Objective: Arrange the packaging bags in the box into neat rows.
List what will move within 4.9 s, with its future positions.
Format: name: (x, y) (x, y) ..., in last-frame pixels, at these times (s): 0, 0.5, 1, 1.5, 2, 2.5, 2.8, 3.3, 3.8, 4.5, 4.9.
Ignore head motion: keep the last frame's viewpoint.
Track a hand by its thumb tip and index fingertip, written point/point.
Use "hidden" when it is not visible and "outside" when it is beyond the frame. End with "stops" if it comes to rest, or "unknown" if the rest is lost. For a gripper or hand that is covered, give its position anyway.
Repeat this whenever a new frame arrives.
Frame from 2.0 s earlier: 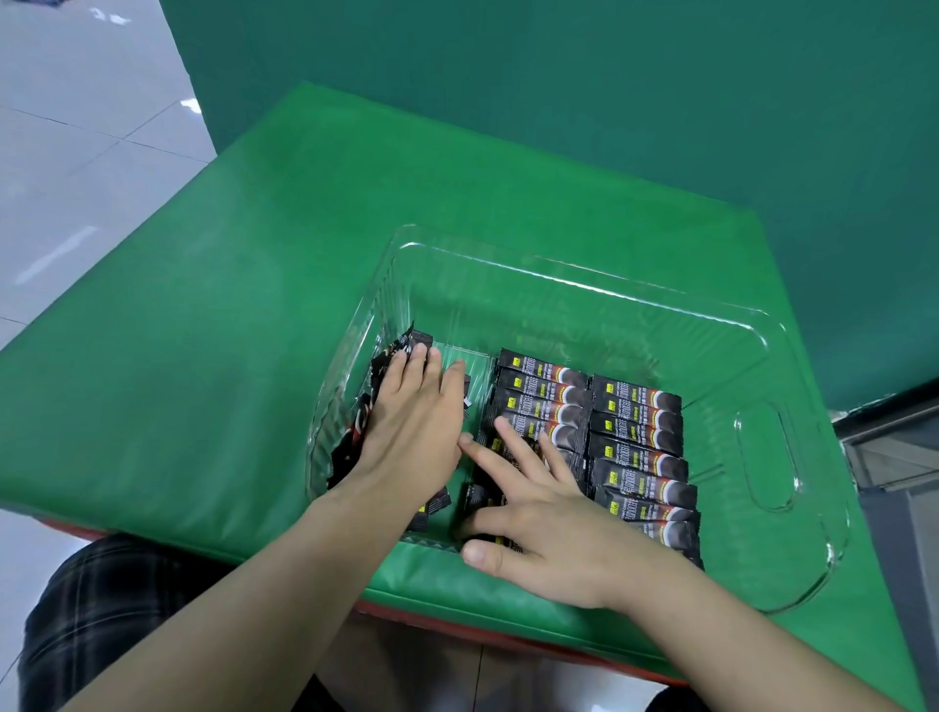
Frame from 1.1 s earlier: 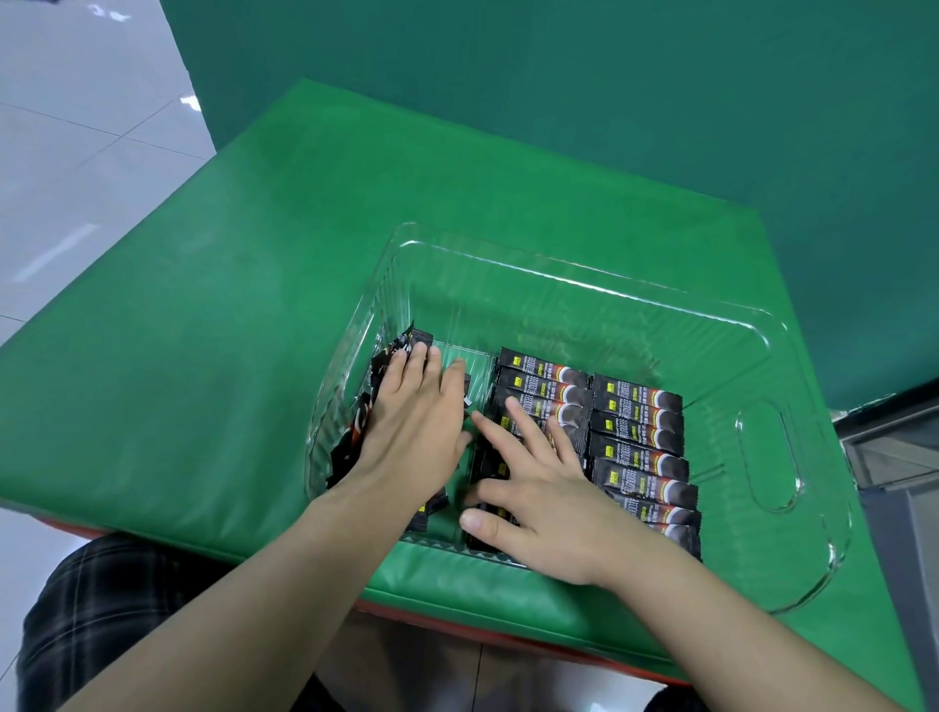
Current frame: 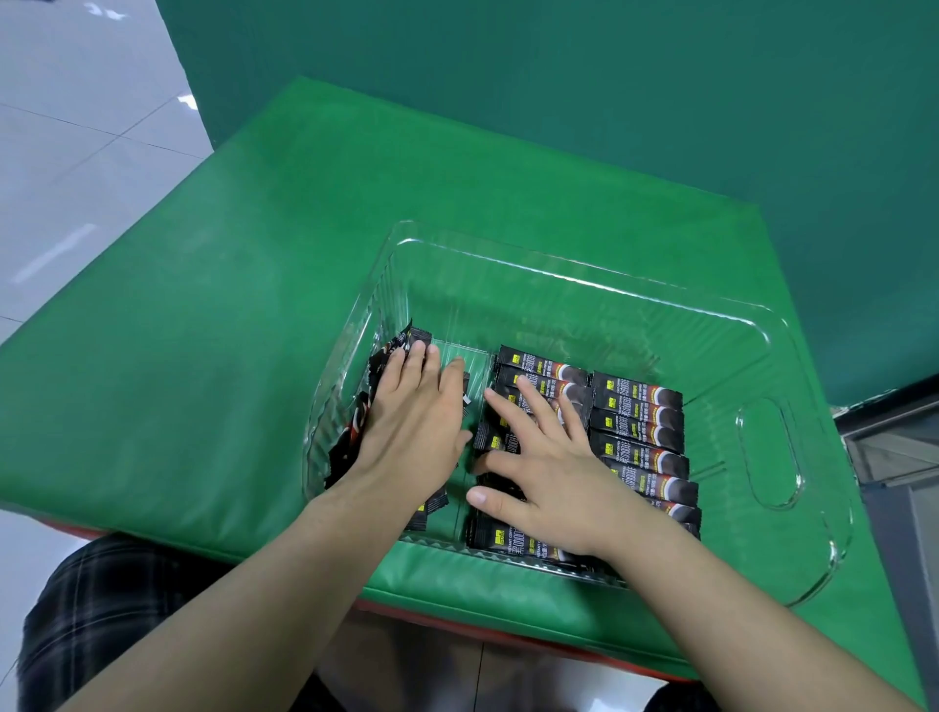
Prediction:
left hand: (477, 417)/(459, 337) (472, 411)/(454, 332) (470, 416)/(453, 332) (470, 414)/(454, 332) (472, 417)/(456, 332) (472, 414)/(456, 332) (471, 415)/(455, 332) (472, 417)/(455, 333) (474, 416)/(457, 333) (476, 414)/(467, 343) (484, 434)/(469, 380)
right hand: (468, 488)/(473, 476) (469, 445)/(467, 437) (464, 455)/(466, 438) (475, 461)/(474, 442) (481, 439)/(484, 430) (477, 411)/(480, 406) (479, 408)/(481, 399) (472, 380)/(485, 365) (476, 368)/(497, 366) (575, 415)/(556, 383) (571, 473)/(531, 474)

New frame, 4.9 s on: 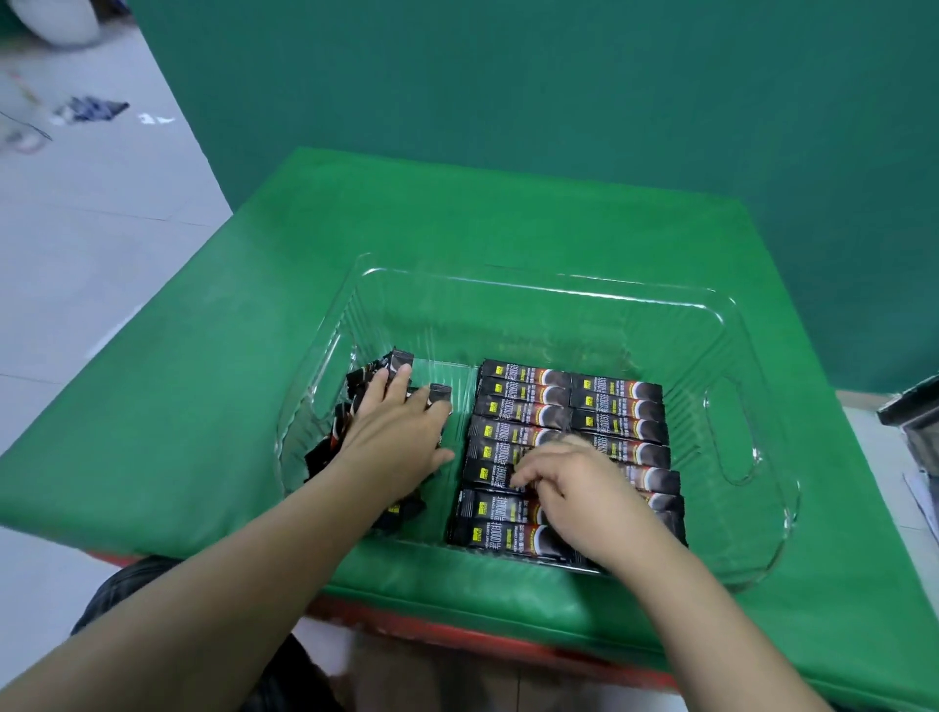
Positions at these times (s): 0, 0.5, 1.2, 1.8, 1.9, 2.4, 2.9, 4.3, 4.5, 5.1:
large bundle of black coffee sachets: (359, 430) (373, 432) (392, 451) (400, 431) (400, 431) (395, 413) (399, 406) (414, 401) (409, 400) (408, 425)
left hand: (462, 440)/(449, 391) (452, 435)/(444, 387) (390, 350)/(406, 301) (387, 428)/(366, 347) (373, 434)/(362, 350) (384, 432)/(358, 367) (413, 439)/(345, 371) (438, 411)/(388, 362) (432, 415)/(378, 356) (370, 459)/(381, 362)
right hand: (542, 468)/(506, 473) (476, 379)/(446, 388) (430, 383)/(429, 384) (455, 383)/(424, 394) (463, 380)/(432, 393) (471, 371)/(447, 399) (444, 353)/(437, 385) (427, 361)/(401, 377) (428, 363)/(401, 378) (421, 366)/(395, 383)

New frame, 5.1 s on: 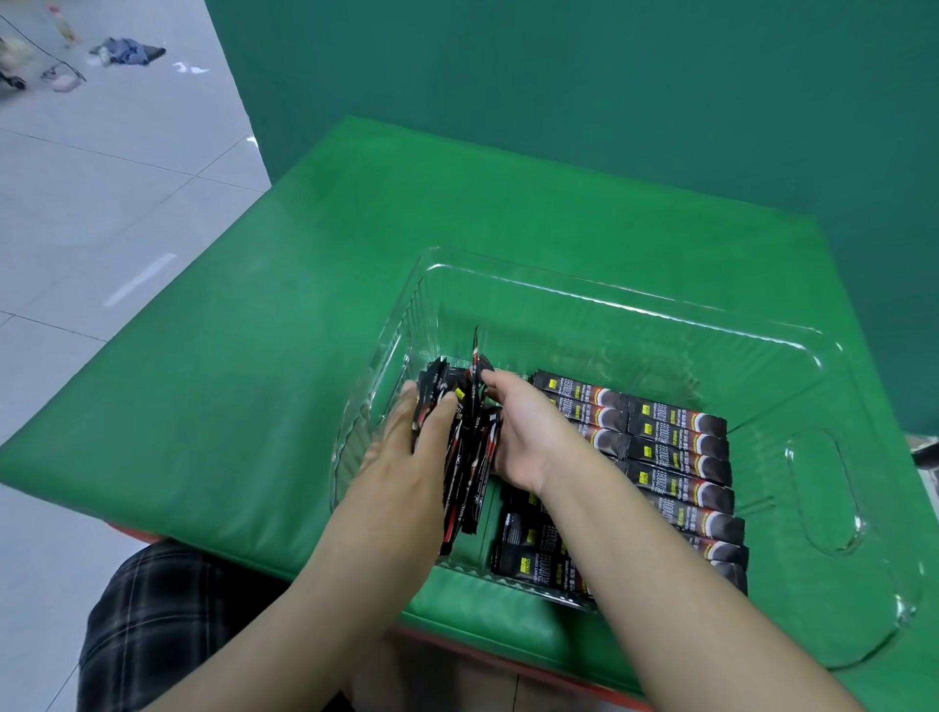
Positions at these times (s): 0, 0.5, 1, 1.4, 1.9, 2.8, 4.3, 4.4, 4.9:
large bundle of black coffee sachets: (462, 440) (468, 436) (459, 426) (461, 408) (470, 408) (458, 418) (459, 418) (459, 420) (457, 429)
small bunch of black coffee sachets: hidden hidden hidden hidden hidden hidden (519, 440) (500, 448) (500, 444)
left hand: (420, 473)/(443, 371) (444, 428)/(442, 372) (488, 480)/(412, 407) (463, 481)/(418, 410) (448, 478)/(436, 409) (466, 467)/(419, 378) (423, 471)/(435, 408) (428, 469)/(435, 403) (461, 487)/(448, 423)
right hand: (477, 374)/(447, 390) (481, 376)/(459, 392) (478, 380)/(435, 400) (477, 362)/(443, 385) (463, 362)/(452, 393) (480, 372)/(478, 377) (501, 398)/(499, 413) (482, 410)/(494, 420) (479, 418)/(473, 424)

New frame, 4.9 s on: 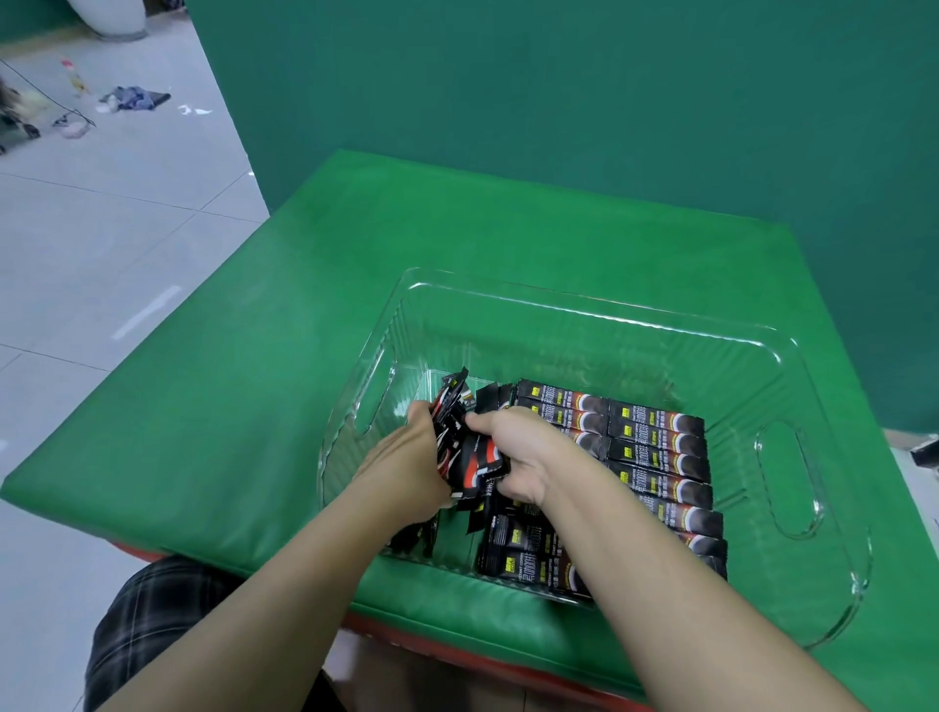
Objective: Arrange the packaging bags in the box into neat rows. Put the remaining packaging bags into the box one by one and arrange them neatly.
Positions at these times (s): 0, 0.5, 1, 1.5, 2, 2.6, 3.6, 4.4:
large bundle of black coffee sachets: (443, 437) (448, 427) (447, 413) (375, 337) (240, 369) (303, 407) (328, 395) (329, 390)
small bunch of black coffee sachets: (484, 449) (507, 444) (540, 448) (502, 427) (426, 476) (437, 434) (477, 397) (459, 392)
left hand: (449, 492)/(435, 432) (413, 470)/(425, 400) (420, 445)/(422, 404) (404, 354)/(362, 255) (257, 390)/(210, 298) (316, 429)/(295, 353) (331, 412)/(319, 353) (331, 415)/(320, 357)
right hand: (464, 426)/(457, 432) (483, 417)/(482, 424) (514, 419)/(507, 420) (480, 390)/(500, 352) (398, 458)/(416, 426) (423, 429)/(447, 439) (452, 385)/(472, 385) (447, 390)/(445, 402)

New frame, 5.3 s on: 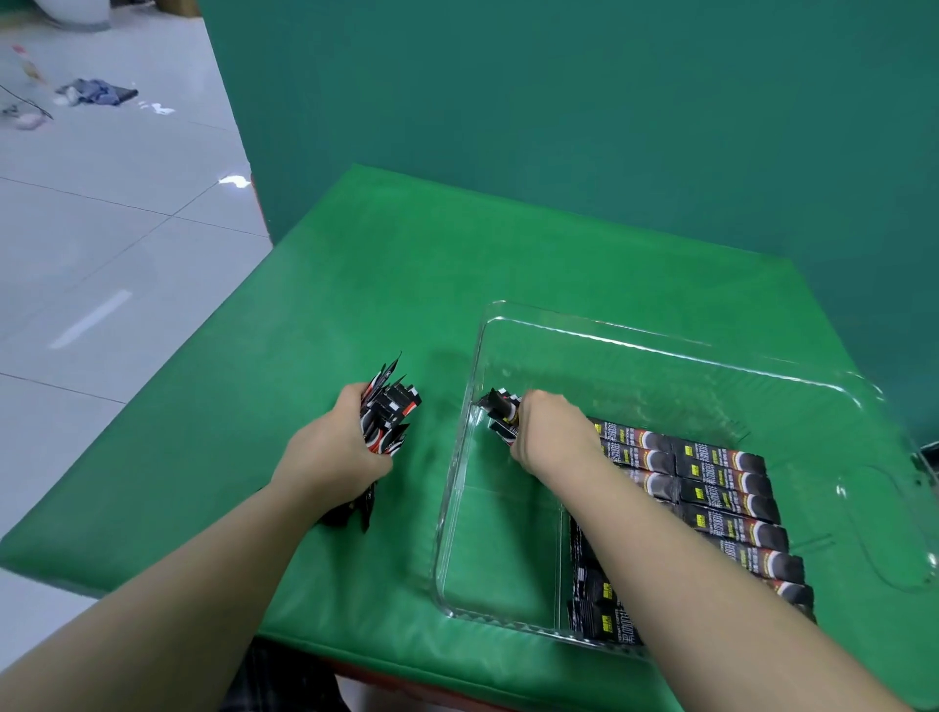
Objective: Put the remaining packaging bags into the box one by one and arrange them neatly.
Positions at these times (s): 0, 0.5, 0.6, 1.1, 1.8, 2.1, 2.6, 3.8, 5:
small bunch of black coffee sachets: (511, 417) (528, 399) (516, 415) (519, 392) (544, 433) (541, 428) (537, 405) (522, 445) (520, 469)
black coffee sachet: hidden (517, 433) (513, 432) (515, 427) (520, 426) (521, 414) (535, 419) stops
black coffee sachet: hidden hidden hidden hidden hidden hidden hidden (503, 461) (541, 444)
right hand: (538, 438)/(536, 434) (553, 425)/(550, 408) (545, 433)/(538, 414) (546, 415)/(538, 400) (513, 445)/(515, 434) (508, 435)/(512, 425) (517, 428)/(534, 412) (513, 489)/(535, 454) (494, 476)/(523, 501)

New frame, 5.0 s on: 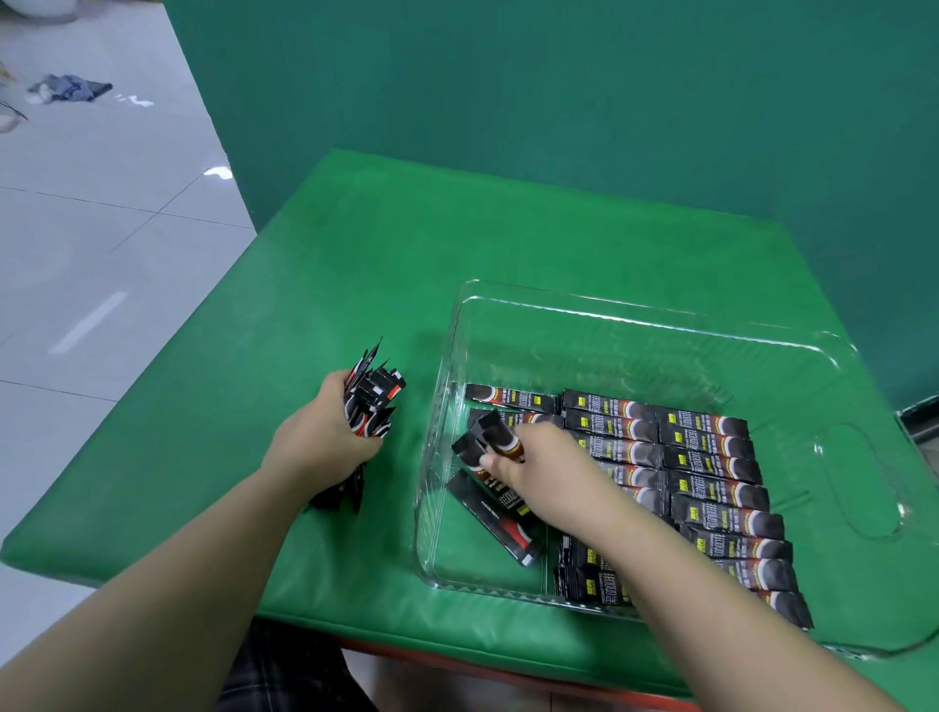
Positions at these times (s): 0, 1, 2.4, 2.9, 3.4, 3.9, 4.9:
black coffee sachet: (521, 420) (509, 421) (494, 415) (489, 414) (499, 414) stops
black sachet with red stripe: hidden (512, 452) (492, 441) stops
black coffee sachet: (493, 477) (490, 465) (490, 465) (490, 465) (490, 465) (490, 465) (486, 458)
right hand: (477, 453)/(506, 475) (550, 421)/(547, 412) (517, 450)/(522, 449) (524, 442)/(513, 440) (552, 451)/(510, 419) (545, 443)/(499, 386) (524, 483)/(517, 469)

